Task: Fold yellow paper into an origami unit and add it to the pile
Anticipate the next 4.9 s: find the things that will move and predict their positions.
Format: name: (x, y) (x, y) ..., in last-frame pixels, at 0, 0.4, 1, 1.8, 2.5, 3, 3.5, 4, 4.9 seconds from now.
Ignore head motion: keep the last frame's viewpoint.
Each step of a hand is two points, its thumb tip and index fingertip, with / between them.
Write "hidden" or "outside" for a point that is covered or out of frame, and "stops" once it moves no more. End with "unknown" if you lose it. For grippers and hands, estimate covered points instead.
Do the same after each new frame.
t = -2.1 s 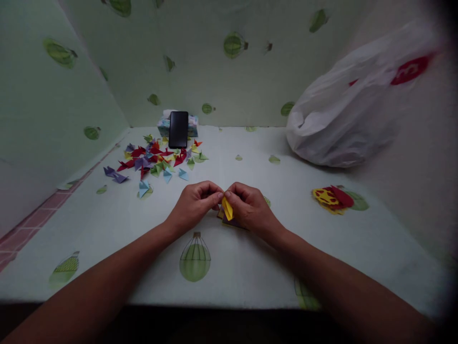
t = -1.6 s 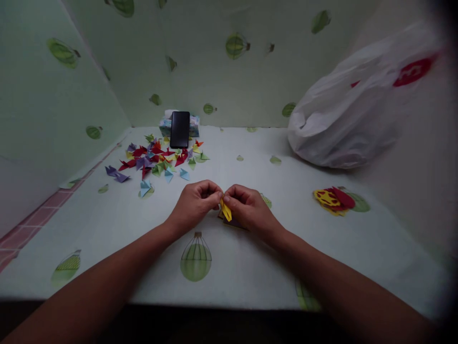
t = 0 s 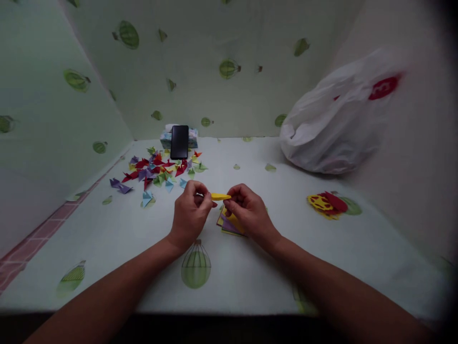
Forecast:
yellow folded origami paper: (220, 197) (223, 198) (224, 196) (221, 207) (222, 204) (227, 199) (222, 196) (223, 196) (223, 202)
left hand: (212, 193)/(206, 194) (225, 202)/(219, 194) (228, 204)/(218, 200) (222, 201)/(220, 204) (222, 200)/(219, 205) (225, 206)/(225, 203) (223, 200)/(220, 199) (223, 202)/(217, 198) (222, 199)/(218, 195)
right hand: (224, 202)/(228, 200) (226, 196)/(232, 189) (222, 201)/(227, 201) (221, 203)/(226, 207) (222, 203)/(227, 207) (225, 201)/(230, 204) (222, 201)/(230, 194) (222, 204)/(226, 203) (224, 198)/(229, 205)

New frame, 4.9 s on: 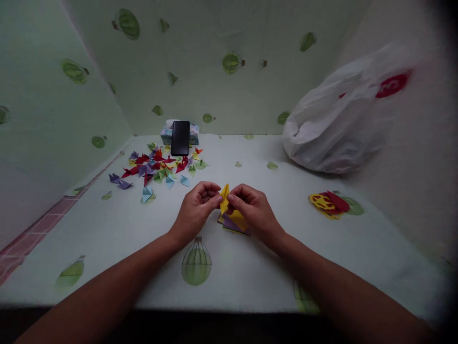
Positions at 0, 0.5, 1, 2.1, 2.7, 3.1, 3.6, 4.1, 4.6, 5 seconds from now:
yellow folded origami paper: (224, 200) (223, 205) (224, 210) (225, 203) (227, 196) (225, 190) (225, 191) (224, 197) stops
left hand: (224, 197)/(220, 192) (225, 199)/(222, 200) (228, 203)/(223, 206) (230, 203)/(224, 202) (225, 197)/(220, 195) (221, 194)/(220, 185) (221, 194)/(219, 194) (226, 198)/(223, 200) (227, 199)/(223, 208) (225, 198)/(222, 205)

